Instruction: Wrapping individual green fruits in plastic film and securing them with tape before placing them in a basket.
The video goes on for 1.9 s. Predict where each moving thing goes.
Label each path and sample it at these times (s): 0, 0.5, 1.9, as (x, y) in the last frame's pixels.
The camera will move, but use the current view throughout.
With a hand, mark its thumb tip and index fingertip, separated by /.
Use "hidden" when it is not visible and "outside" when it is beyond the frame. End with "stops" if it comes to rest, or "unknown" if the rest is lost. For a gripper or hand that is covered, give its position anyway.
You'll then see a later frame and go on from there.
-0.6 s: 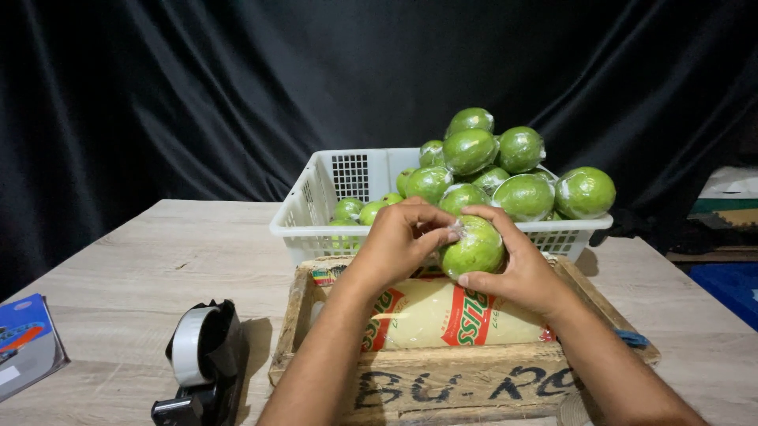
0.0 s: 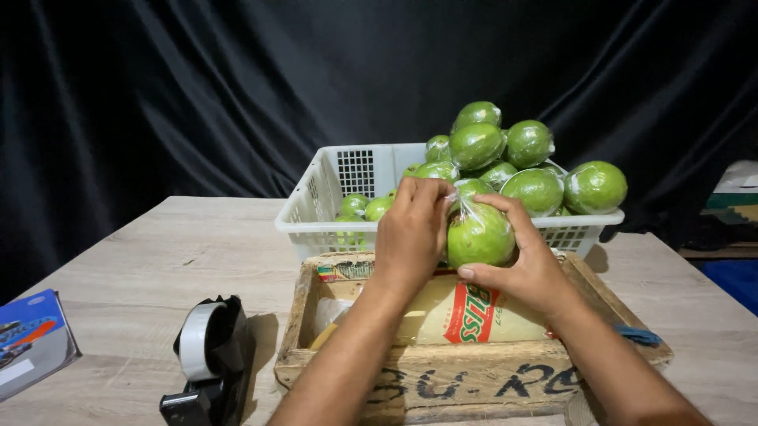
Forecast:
right hand: (463, 277)/(479, 198) (468, 261)/(483, 200) (477, 265)/(492, 187)

